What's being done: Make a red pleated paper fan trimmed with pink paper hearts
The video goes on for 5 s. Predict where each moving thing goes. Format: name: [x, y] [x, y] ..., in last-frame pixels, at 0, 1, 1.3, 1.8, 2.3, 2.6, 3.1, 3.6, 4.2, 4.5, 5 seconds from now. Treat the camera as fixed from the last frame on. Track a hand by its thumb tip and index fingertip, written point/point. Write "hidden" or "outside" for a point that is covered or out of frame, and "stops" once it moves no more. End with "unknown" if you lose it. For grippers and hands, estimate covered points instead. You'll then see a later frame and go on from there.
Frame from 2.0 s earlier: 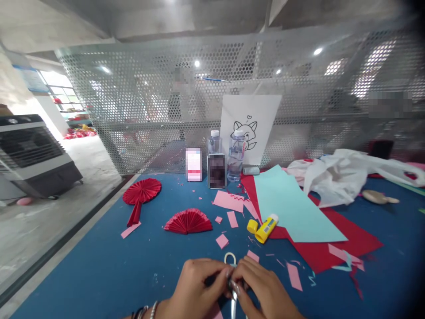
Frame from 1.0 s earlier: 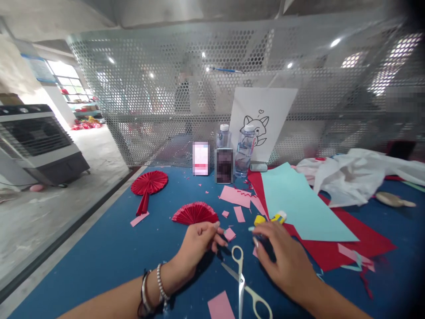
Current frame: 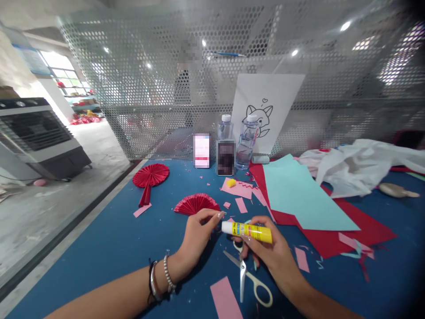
yellow glue stick: [248, 231] [254, 226] [254, 227] [255, 226] [256, 224] [257, 220] [248, 222] [246, 226] [246, 228] [247, 227] [245, 230]
small pink paper heart: [221, 215] [224, 213] [224, 211] [223, 212] [222, 213] [230, 220] [234, 222] [229, 209] [225, 208] [227, 212] [229, 218]
left hand: [222, 213]/[224, 217] [224, 215]/[229, 222] [220, 209]/[230, 209] [220, 210]/[228, 213] [219, 211]/[225, 215] [228, 219]/[233, 225] [230, 222]/[237, 225] [226, 207]/[234, 205] [222, 208]/[227, 206] [224, 217]/[232, 210] [226, 222]/[232, 213]
right hand: [242, 236]/[250, 227] [251, 227]/[253, 223] [251, 228]/[253, 224] [252, 227]/[253, 224] [253, 227]/[253, 222] [255, 223]/[253, 220] [252, 225]/[243, 223] [250, 227]/[241, 228] [251, 230]/[243, 228] [250, 229]/[243, 228] [245, 232]/[251, 238]

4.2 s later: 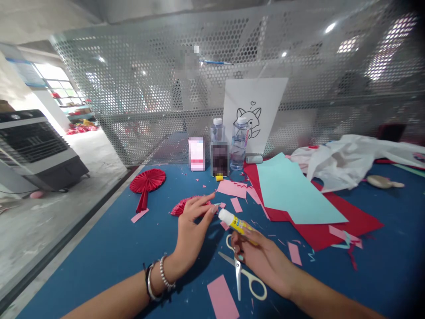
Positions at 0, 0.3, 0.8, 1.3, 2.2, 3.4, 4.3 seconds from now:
yellow glue stick: [237, 225] [238, 224] [236, 227] [235, 227] [236, 227] [238, 228] [238, 238]
small pink paper heart: [218, 208] [220, 212] [222, 217] [222, 218] [222, 214] [221, 214] [221, 229]
left hand: [215, 208]/[220, 206] [217, 216]/[225, 210] [220, 221]/[225, 212] [219, 222]/[225, 213] [221, 217]/[225, 214] [224, 214]/[224, 210] [225, 229]/[229, 228]
right hand: [243, 227]/[236, 227] [243, 227]/[237, 226] [239, 230]/[245, 236] [239, 232]/[245, 238] [239, 229]/[244, 235] [242, 230]/[244, 236] [243, 236]/[242, 242]

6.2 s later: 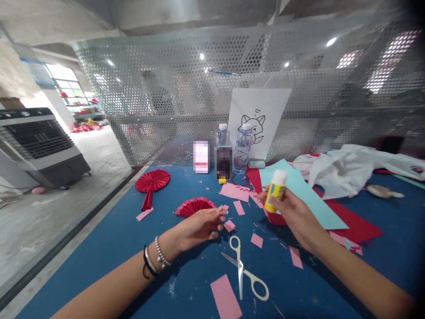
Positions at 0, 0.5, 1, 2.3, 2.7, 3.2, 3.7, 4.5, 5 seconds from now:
yellow glue stick: [276, 191] [259, 209] stops
red semicircular pleated fan: [196, 206] [196, 206] [196, 206] [196, 206] [196, 206] [196, 206] [196, 206] [207, 210] [231, 242]
small pink paper heart: [224, 209] [225, 210] [233, 229] [236, 239] [236, 240] [238, 239] [254, 239] [249, 254] [257, 240]
left hand: [223, 209]/[226, 215] [223, 211]/[230, 213] [233, 228]/[239, 231] [238, 236]/[241, 242] [240, 239]/[244, 244] [237, 236]/[243, 243] [212, 198]/[219, 197] [211, 223]/[208, 197] [234, 263]/[240, 226]
right hand: [272, 195]/[266, 189] [251, 215]/[255, 209] [245, 235]/[244, 236] [240, 238]/[241, 240] [242, 238]/[242, 244] [243, 237]/[244, 238] [257, 244]/[252, 241] [254, 251]/[254, 257] [264, 239]/[261, 241]

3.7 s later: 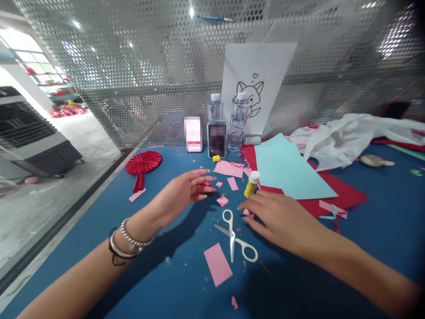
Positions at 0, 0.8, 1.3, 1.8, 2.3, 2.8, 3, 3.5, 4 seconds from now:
red semicircular pleated fan: [203, 185] [199, 187] [220, 215] [221, 220] [220, 219] [228, 229] [229, 229] [226, 225] [227, 229]
small pink paper heart: [245, 212] [240, 225] [247, 213] [245, 230] [244, 224] stops
left hand: [202, 175]/[209, 174] [203, 200]/[200, 176] [225, 235]/[231, 201] [227, 242]/[229, 204] [226, 241]/[229, 204] [234, 225]/[236, 224] [232, 223]/[232, 222] [237, 233]/[236, 222] [223, 221]/[227, 223]
right hand: [247, 216]/[243, 213] [244, 222]/[244, 227] [254, 211]/[251, 213] [253, 228]/[256, 234] [252, 223]/[252, 226] stops

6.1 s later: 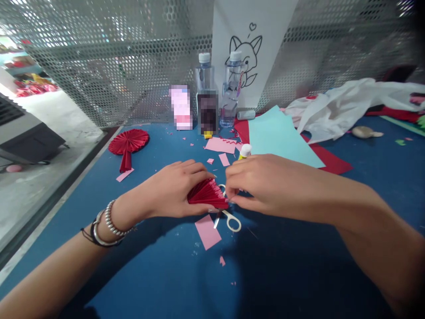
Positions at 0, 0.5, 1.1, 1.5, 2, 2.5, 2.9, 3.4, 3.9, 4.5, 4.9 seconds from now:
red semicircular pleated fan: [207, 194] [209, 193] [208, 187] [208, 186] [204, 179] [204, 184] [194, 182] [196, 183] [201, 182] [201, 176] [201, 176]
small pink paper heart: [227, 197] [226, 195] [227, 189] [227, 187] [225, 183] [225, 175] [217, 168] [223, 169] [230, 170] [235, 174] [230, 170]
left hand: [217, 211]/[216, 182] [218, 207]/[217, 180] [219, 201]/[217, 170] [219, 199]/[215, 170] [217, 189]/[214, 162] [221, 201]/[221, 163] [214, 185]/[230, 161] [210, 194]/[228, 158] [212, 195]/[216, 150] [220, 198]/[211, 141] [218, 195]/[210, 142]
right hand: [235, 194]/[244, 202] [232, 194]/[242, 200] [237, 187]/[239, 195] [234, 187]/[236, 194] [229, 194]/[235, 190] [242, 174]/[240, 179] [241, 164]/[229, 167] [240, 164]/[231, 169] [254, 162]/[242, 166] [256, 178]/[246, 172] [250, 180]/[238, 169]

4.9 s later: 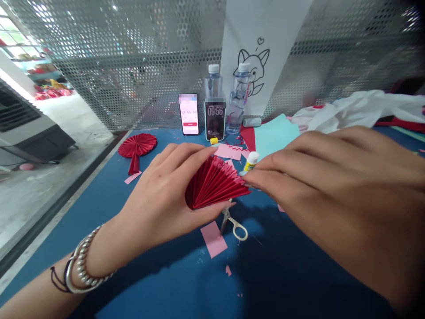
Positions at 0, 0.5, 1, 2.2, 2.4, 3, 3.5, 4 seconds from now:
red semicircular pleated fan: [214, 183] [207, 172] [203, 171] [215, 209] [217, 220] [220, 205] [215, 172] [216, 179]
small pink paper heart: [242, 179] [232, 162] [223, 158] hidden hidden hidden hidden hidden
left hand: [230, 203]/[222, 151] [222, 189]/[214, 144] [222, 188]/[211, 144] [240, 241]/[253, 176] [245, 257]/[264, 181] [235, 221]/[247, 163] [216, 180]/[212, 195] [223, 185]/[214, 206]
right hand: [264, 190]/[250, 178] [264, 183]/[241, 161] [274, 175]/[229, 152] [236, 197]/[214, 147] [240, 208]/[203, 160] [247, 194]/[204, 166] [216, 177]/[209, 162] [217, 176]/[213, 174]

